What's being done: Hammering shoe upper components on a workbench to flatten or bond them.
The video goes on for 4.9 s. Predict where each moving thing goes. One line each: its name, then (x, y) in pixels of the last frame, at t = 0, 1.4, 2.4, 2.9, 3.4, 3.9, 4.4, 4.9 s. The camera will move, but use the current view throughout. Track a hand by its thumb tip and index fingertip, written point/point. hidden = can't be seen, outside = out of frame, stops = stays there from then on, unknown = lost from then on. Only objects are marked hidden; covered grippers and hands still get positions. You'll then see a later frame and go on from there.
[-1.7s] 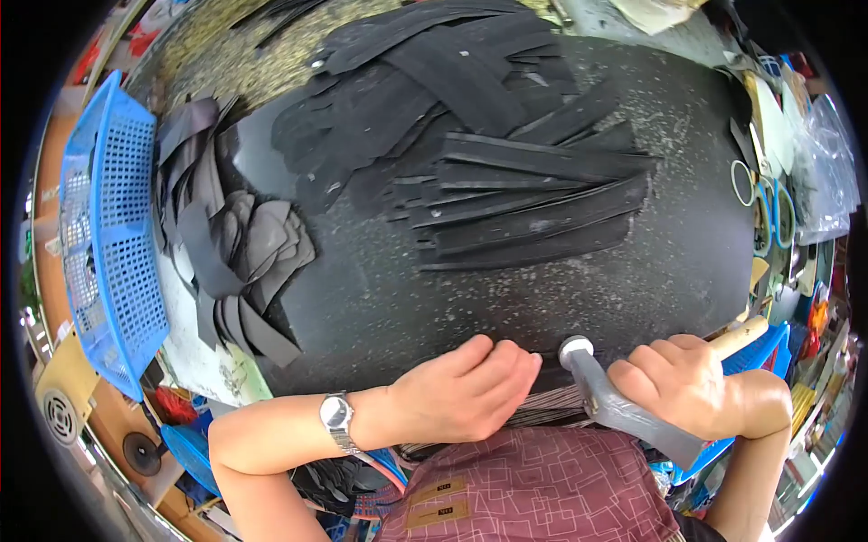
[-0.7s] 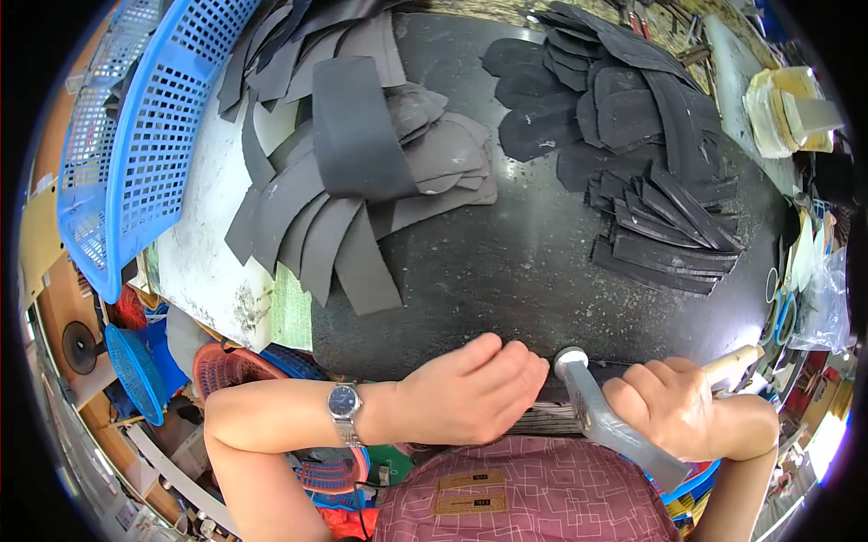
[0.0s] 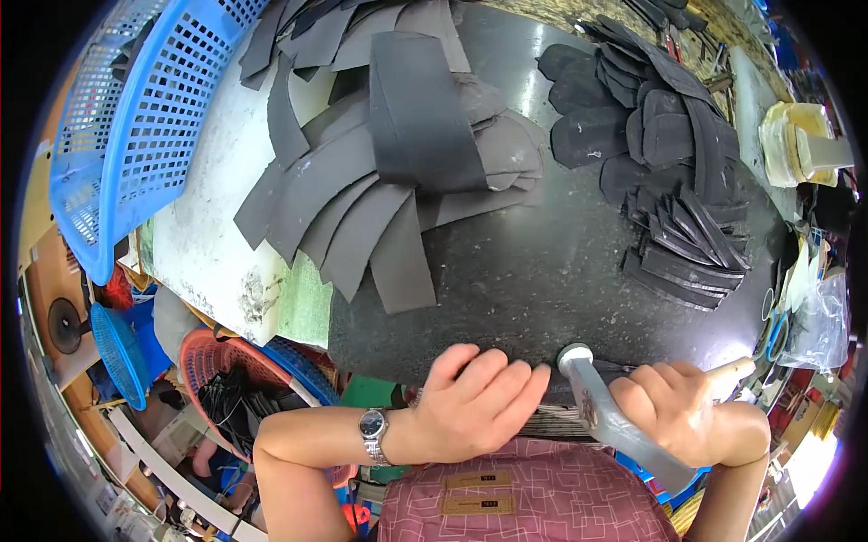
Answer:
metal hammer with wooden handle: (617, 424) (621, 417) (624, 425) (634, 420) (620, 422) (632, 409) (627, 410) (624, 420)
left hand: (519, 393)/(538, 372) (529, 383)/(541, 369) (535, 390)/(545, 372) (534, 391)/(552, 372) (537, 393)/(548, 371) (530, 391)/(544, 380) (539, 416)/(557, 383) (540, 384)/(542, 366)

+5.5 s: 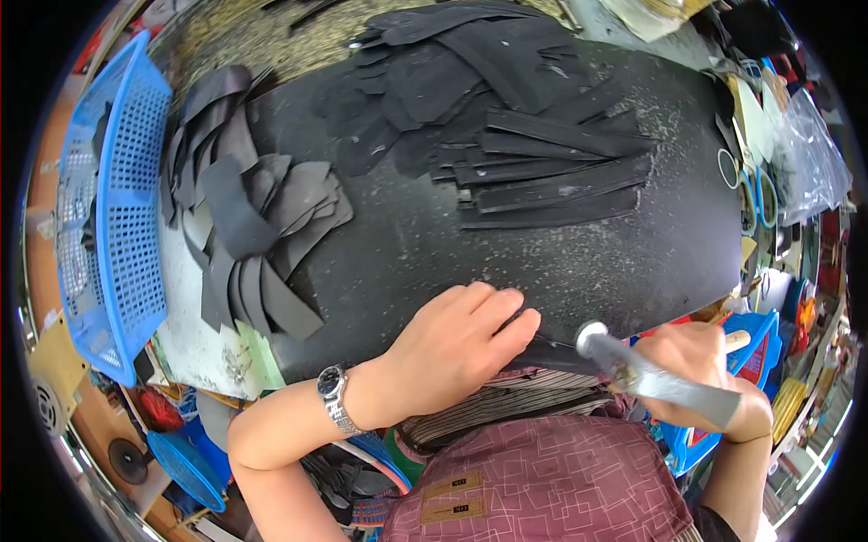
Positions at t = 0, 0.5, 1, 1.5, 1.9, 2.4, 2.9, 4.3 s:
metal hammer with wooden handle: (651, 379) (627, 390) (626, 386) (625, 369) (600, 387) (581, 393) (564, 388) (564, 372)
black shoe upper strip: (545, 352) (539, 339) (539, 339) (545, 342) (531, 348) (508, 356) (500, 364) (510, 363)
left hand: (509, 348)/(518, 331) (456, 315)/(461, 280) (432, 264)/(442, 216) (502, 371)/(520, 343) (495, 383)/(507, 348) (471, 395)/(483, 358) (482, 395)/(475, 372) (473, 376)/(471, 350)
right hand: (630, 389)/(627, 356) (612, 388)/(613, 362) (620, 388)/(615, 361) (620, 366)/(619, 341) (606, 366)/(603, 346) (584, 380)/(581, 359) (568, 381)/(552, 358) (558, 369)/(540, 341)

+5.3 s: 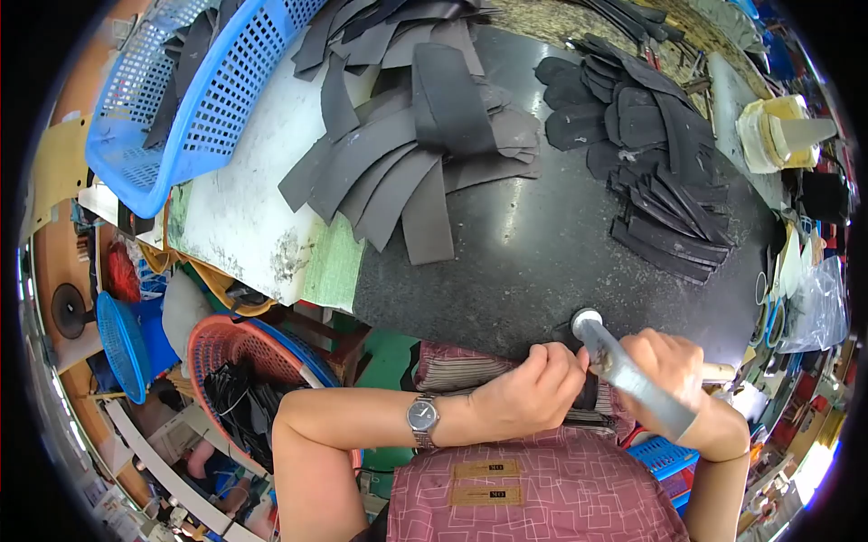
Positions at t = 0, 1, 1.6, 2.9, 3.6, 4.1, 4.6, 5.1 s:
metal hammer with wooden handle: (631, 379) (663, 413) (665, 403) (622, 369) (619, 406) (598, 405) (586, 394) (581, 379)
black shoe upper strip: (586, 379) (628, 367) (627, 363) hidden (564, 360) (547, 356) (528, 351) (531, 363)
left hand: (554, 382)/(570, 350) (611, 362)/(632, 348) (596, 368)/(626, 340) (541, 351)/(563, 338) (523, 367)/(555, 346) (503, 367)/(529, 337) (488, 366)/(505, 336) (495, 391)/(507, 358)
right hand: (618, 377)/(623, 354) (654, 409)/(668, 389) (661, 393)/(676, 381) (616, 363)/(629, 356) (619, 397)/(631, 382) (606, 394)/(609, 372) (591, 386)/(595, 366) (577, 376)/(587, 357)

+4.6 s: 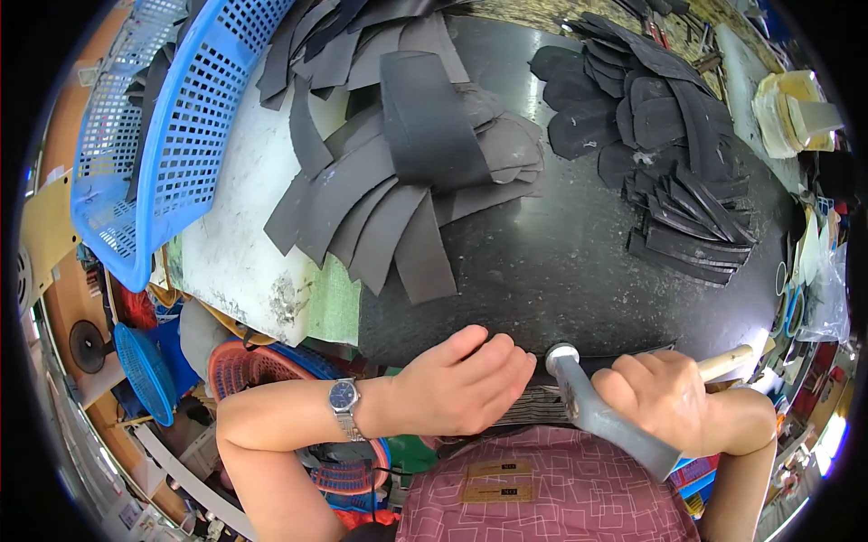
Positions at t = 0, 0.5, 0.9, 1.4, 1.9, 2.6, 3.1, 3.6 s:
metal hammer with wooden handle: (604, 417) (599, 405) (683, 334) (711, 353) (731, 369) (683, 434) (705, 420) (693, 424)
black shoe upper strip: (545, 370) (549, 380) (613, 353) (670, 265) stops
black shoe upper strip: (701, 129) (701, 129) (701, 129) (701, 129) (629, 367) (642, 377) (642, 382) (634, 383)
left hand: (504, 388)/(520, 359) (512, 410)/(524, 379) (588, 341)/(594, 324) (678, 80)/(660, 38) (603, 375)/(642, 341) (647, 372)/(671, 358) (639, 382)/(660, 368) (620, 393)/(646, 364)
right hand: (609, 408)/(614, 390) (595, 400)/(605, 384) (666, 354)/(676, 335) (682, 349)/(701, 342) (706, 371)/(720, 361) (679, 421)/(689, 407) (700, 414)/(711, 395) (689, 412)/(700, 399)

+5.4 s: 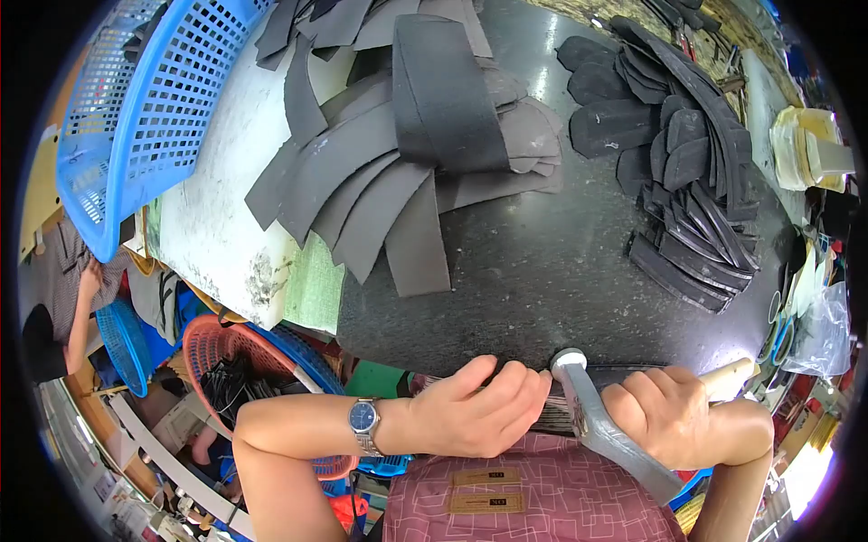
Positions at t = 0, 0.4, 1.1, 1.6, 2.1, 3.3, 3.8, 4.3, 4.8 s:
metal hammer with wooden handle: (610, 434) (621, 422) (617, 427) (608, 432) (621, 419) (611, 433) (594, 436) (673, 379) (674, 436)
black shoe upper strip: (604, 377) (558, 382) (560, 378) (559, 379) (564, 381) (557, 381) (572, 382) (587, 382) (624, 363)
left hand: (525, 399)/(537, 373) (521, 400)/(534, 380) (522, 391)/(537, 367) (527, 395)/(536, 373) (525, 390)/(539, 375) (533, 401)/(534, 386) (539, 423)/(545, 398) (575, 376)/(597, 348) (623, 373)/(664, 345)
right hand: (616, 421)/(620, 401) (619, 418)/(622, 393) (624, 416)/(623, 390) (621, 417)/(620, 398) (624, 415)/(619, 386) (615, 417)/(615, 397) (603, 421)/(596, 398) (639, 381)/(656, 376) (662, 435)/(676, 419)

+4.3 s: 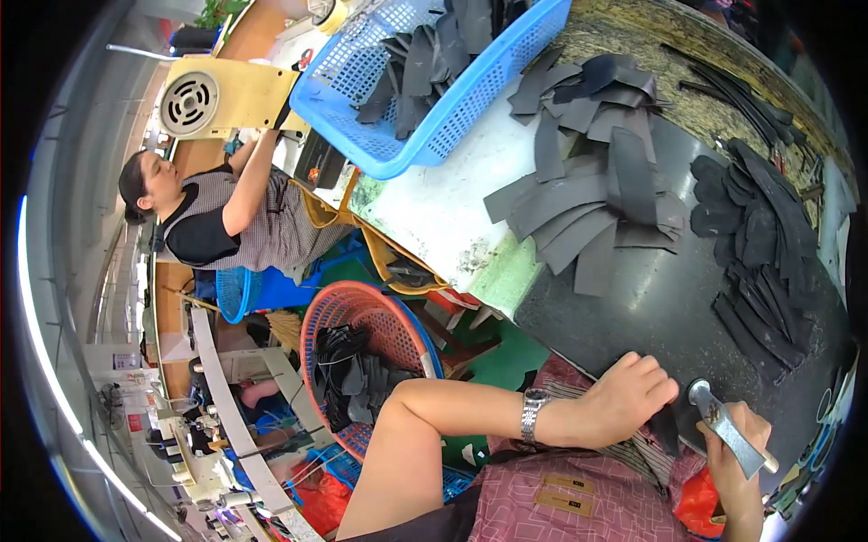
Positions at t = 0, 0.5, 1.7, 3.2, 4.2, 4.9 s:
metal hammer with wooden handle: (728, 431) (716, 490) (735, 460) (728, 465) (714, 455) (698, 458)
black shoe upper strip: (663, 423) (708, 418) (706, 424) (700, 417) (683, 402) (710, 409)
left hand: (658, 409)/(680, 381) (692, 421)/(728, 401) (667, 437)/(684, 413) (664, 423)/(689, 409) (637, 407)/(664, 394) (638, 410)/(659, 395)
right hand: (703, 428)/(717, 424) (706, 487)/(722, 472) (725, 456)/(737, 447) (717, 466)/(732, 443) (707, 459)/(719, 430) (693, 452)/(709, 425)

